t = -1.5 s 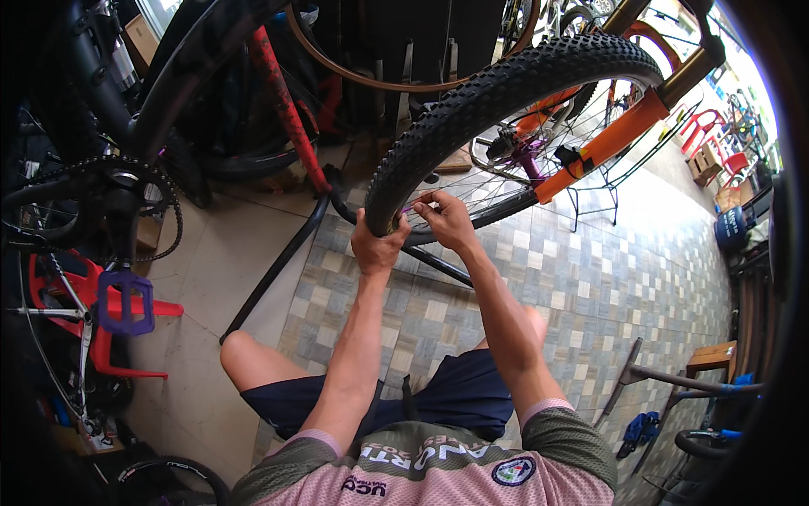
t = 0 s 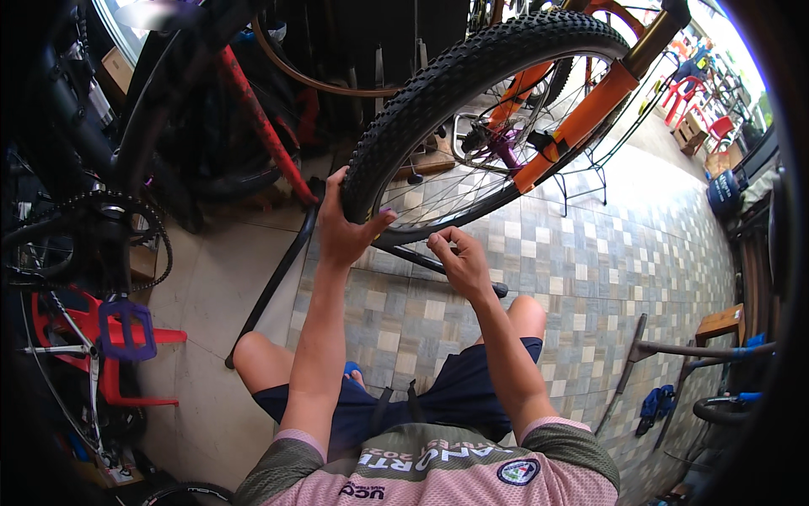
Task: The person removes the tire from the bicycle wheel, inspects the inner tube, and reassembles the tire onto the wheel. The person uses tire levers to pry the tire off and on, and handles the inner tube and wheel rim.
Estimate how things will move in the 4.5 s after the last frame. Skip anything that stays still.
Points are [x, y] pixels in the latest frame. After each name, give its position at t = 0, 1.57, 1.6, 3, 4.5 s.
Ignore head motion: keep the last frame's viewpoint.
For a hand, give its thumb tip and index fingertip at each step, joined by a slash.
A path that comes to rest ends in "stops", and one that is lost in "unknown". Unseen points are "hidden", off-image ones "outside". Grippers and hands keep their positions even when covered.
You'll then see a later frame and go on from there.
front bicycle wheel with black knobby tire: [485, 129] [495, 144] stops
left hand: [392, 209]/[353, 172] [281, 501]/[276, 493] outside/[275, 505] unknown

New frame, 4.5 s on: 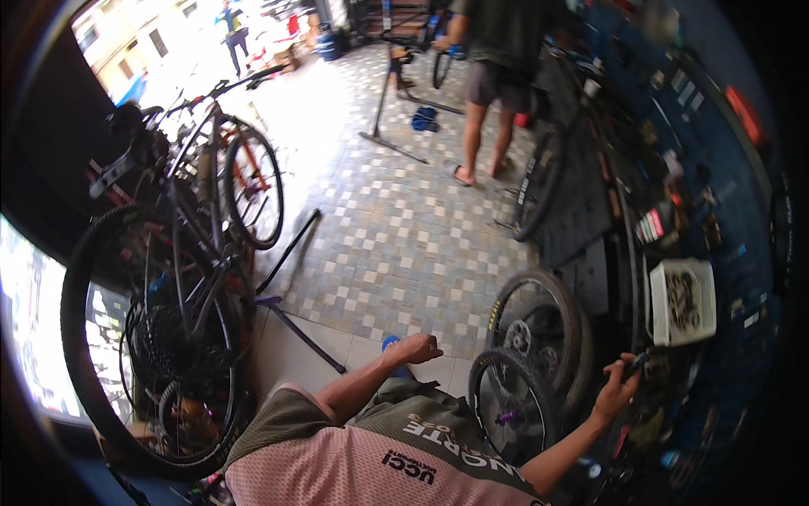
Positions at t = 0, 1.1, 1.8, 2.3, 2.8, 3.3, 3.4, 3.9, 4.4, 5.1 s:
front bicycle wheel with black knobby tire: [254, 187] [254, 187] [241, 199] [248, 195] [248, 195] [249, 191] stops
black tire lever: [635, 366] [268, 144] [264, 178] hidden hidden hidden hidden hidden hidden hidden
left hand: [438, 353]/[429, 350] [264, 229]/[253, 239] [256, 256]/[246, 255] [260, 225]/[240, 231] [255, 219]/[243, 228] [244, 205]/[239, 215] [242, 207]/[239, 217] [237, 208]/[238, 218] [239, 200]/[233, 209] [247, 206]/[238, 216]
right hand: [621, 362]/[623, 355] [264, 148]/[260, 145] [261, 185]/[252, 178] [250, 204]/[238, 197] [249, 205]/[236, 198] [245, 194]/[233, 191] [244, 196]/[233, 191] [236, 199]/[231, 190] [234, 193]/[230, 183] [224, 179]/[224, 169]

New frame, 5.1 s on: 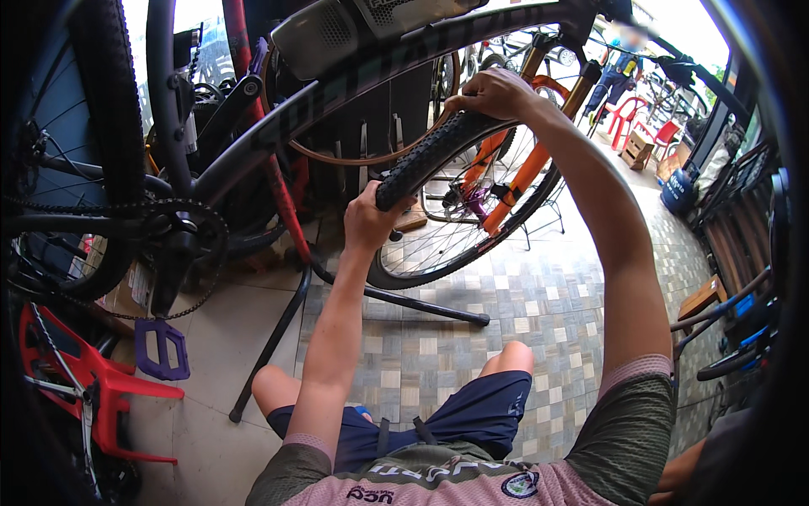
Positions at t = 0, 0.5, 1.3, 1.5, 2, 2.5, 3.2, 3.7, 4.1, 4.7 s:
black tire lever: hidden hidden hidden hidden hidden hidden hidden [547, 105] [528, 115] [519, 101]
left hand: [414, 199]/[389, 190] [417, 192]/[392, 189] [410, 169]/[389, 181] [406, 168]/[388, 180] [408, 216]/[381, 199] [419, 195]/[395, 181] [411, 186]/[396, 178] [406, 189]/[389, 183] [420, 187]/[393, 169] [418, 173]/[400, 171]
right hand: [443, 110]/[470, 106] [441, 182]/[430, 148] [434, 147]/[436, 139] [434, 144]/[434, 138] [441, 133]/[460, 112] [415, 172]/[440, 129] [429, 179]/[431, 138] [464, 153]/[472, 117] [446, 157]/[453, 121] [443, 156]/[463, 132]

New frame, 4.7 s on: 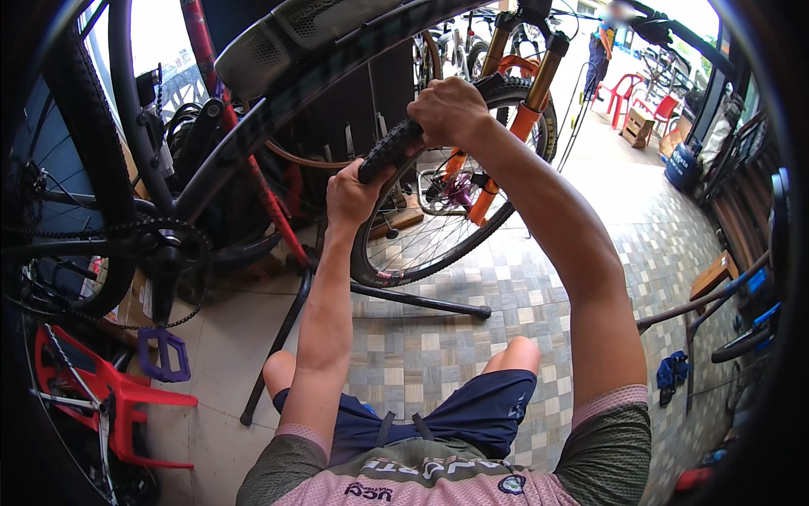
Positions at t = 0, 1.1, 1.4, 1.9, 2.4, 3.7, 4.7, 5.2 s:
black tire lever: [489, 85] [468, 88] [502, 81] [461, 89] hidden hidden [456, 87] [457, 90]
left hand: [393, 169]/[377, 169] [389, 172]/[372, 158] [377, 210]/[352, 189] [392, 181]/[373, 176] [399, 185]/[375, 169] [361, 182]/[350, 185] [392, 185]/[367, 189] [385, 179]/[367, 184]
right hand: [417, 150]/[435, 123] [407, 156]/[415, 128] [425, 147]/[425, 115] [414, 171]/[408, 141] [419, 162]/[414, 136] [391, 162]/[391, 143] [415, 175]/[412, 141] [408, 161]/[411, 143]

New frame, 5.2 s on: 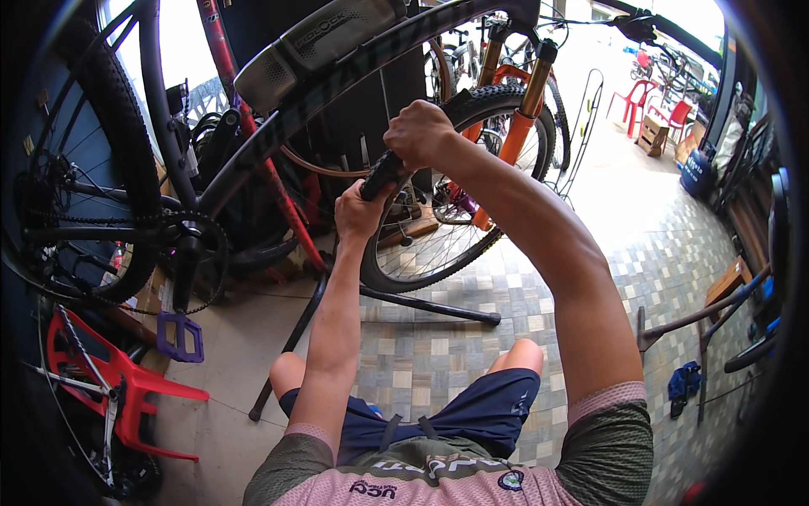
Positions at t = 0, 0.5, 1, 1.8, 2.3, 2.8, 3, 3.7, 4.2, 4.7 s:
black tire lever: [456, 100] [473, 124] hidden hidden [532, 111] [504, 104] [504, 109] [483, 118] hidden hidden
left hand: [392, 185]/[377, 190] [382, 220]/[366, 220] [413, 182]/[381, 149] [409, 173]/[378, 154] [421, 182]/[387, 159] [401, 171]/[379, 175] [398, 171]/[379, 177] [389, 177]/[374, 182] [382, 219]/[366, 208] [375, 233]/[367, 222]
right hand: [412, 168]/[415, 151] [408, 191]/[394, 139] [474, 126]/[483, 84] [474, 129]/[473, 76] [451, 144]/[445, 102] [420, 157]/[438, 121] [416, 156]/[438, 127] [412, 154]/[425, 135] [407, 164]/[429, 129] [402, 177]/[409, 127]

